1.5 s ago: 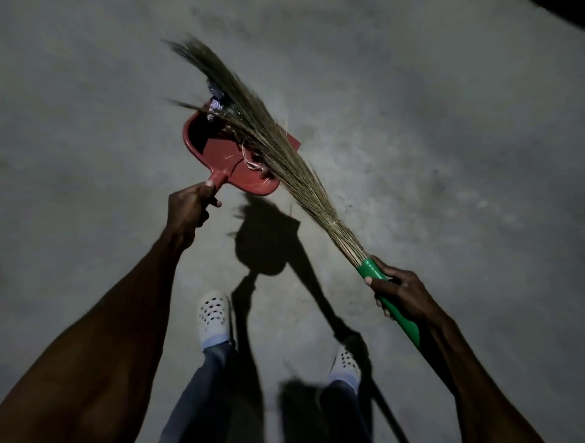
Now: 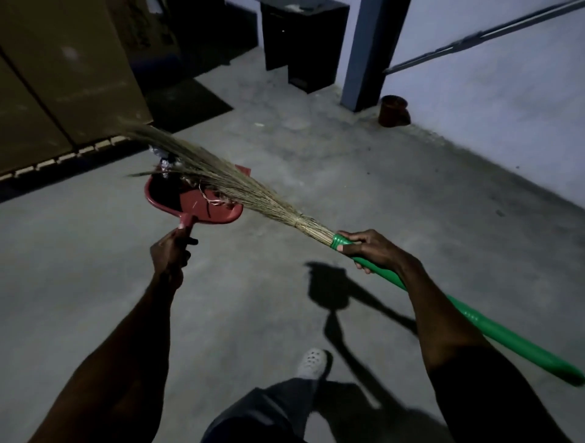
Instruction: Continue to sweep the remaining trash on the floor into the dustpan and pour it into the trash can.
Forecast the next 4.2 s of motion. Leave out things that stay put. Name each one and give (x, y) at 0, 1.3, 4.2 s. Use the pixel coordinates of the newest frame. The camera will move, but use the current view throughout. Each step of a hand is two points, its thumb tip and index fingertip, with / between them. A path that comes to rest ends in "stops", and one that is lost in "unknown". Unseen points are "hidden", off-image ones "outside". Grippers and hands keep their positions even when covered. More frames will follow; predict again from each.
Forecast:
grass broom with green handle: (338, 241) (490, 94) (445, 78)
red plastic dustpan: (194, 196) (417, 80) (411, 74)
pile of trash scraps: (212, 194) (352, 115) (391, 107)
crumpled shiny wrapper: (165, 165) (401, 63) (410, 78)
left hand: (192, 224)/(193, 229) (421, 96)/(418, 100) (416, 78)/(418, 82)
right hand: (341, 250)/(337, 235) (496, 95)/(486, 93) (450, 78)/(446, 78)

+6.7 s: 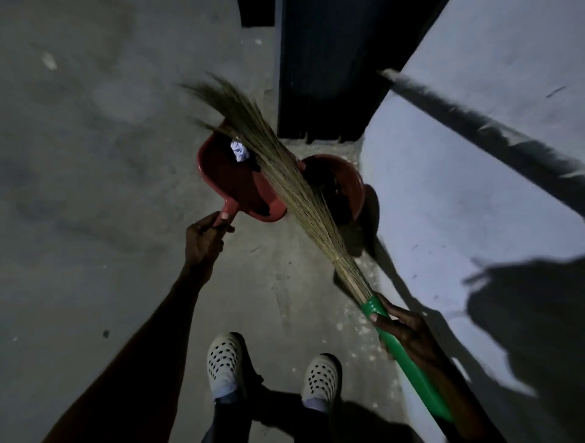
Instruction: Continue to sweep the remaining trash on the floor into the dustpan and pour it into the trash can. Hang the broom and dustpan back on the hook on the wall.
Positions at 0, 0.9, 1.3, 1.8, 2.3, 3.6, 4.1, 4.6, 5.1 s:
grass broom with green handle: (371, 306) (423, 324) (416, 304) (345, 290) outside hidden hidden hidden hidden
red plastic dustpan: (239, 180) (314, 192) (333, 194) (107, 305) hidden hidden hidden hidden hidden
crumpled shiny wrapper: (239, 151) (362, 228) (362, 228) hidden hidden hidden hidden hidden hidden
left hand: (225, 215)/(229, 210) (311, 232)/(307, 233) (323, 243)/(320, 246) (121, 440)/(155, 428) unknown
right hand: (368, 321)/(369, 292) (433, 342)/(443, 321) (443, 337)/(445, 313) outside/(367, 387) outside unknown

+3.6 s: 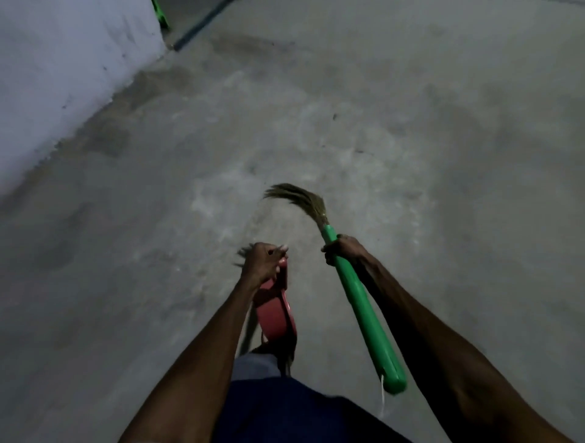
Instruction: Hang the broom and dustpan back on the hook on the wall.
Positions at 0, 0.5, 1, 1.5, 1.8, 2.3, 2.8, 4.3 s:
grass broom with green handle: hidden hidden (324, 53) (299, 3) outside outside outside outside
red plastic dustpan: (275, 311) (301, 144) (317, 40) outside outside outside outside outside

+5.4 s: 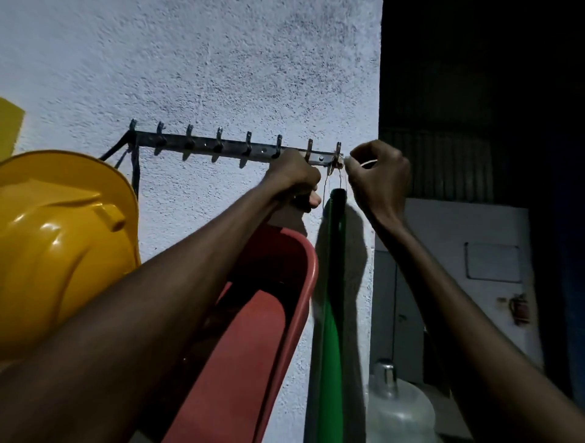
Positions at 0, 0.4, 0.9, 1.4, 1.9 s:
red plastic dustpan: (242, 338) (265, 358) (246, 359) (292, 327) (271, 311)
left hand: (310, 178)/(312, 191) (292, 172)/(299, 184) (290, 171)/(289, 176) (274, 153)/(272, 159) (269, 145)/(267, 156)
right hand: (348, 159)/(348, 162) (292, 197)/(292, 194) (287, 180)/(282, 182) (275, 154)/(282, 160) (291, 152)/(288, 151)

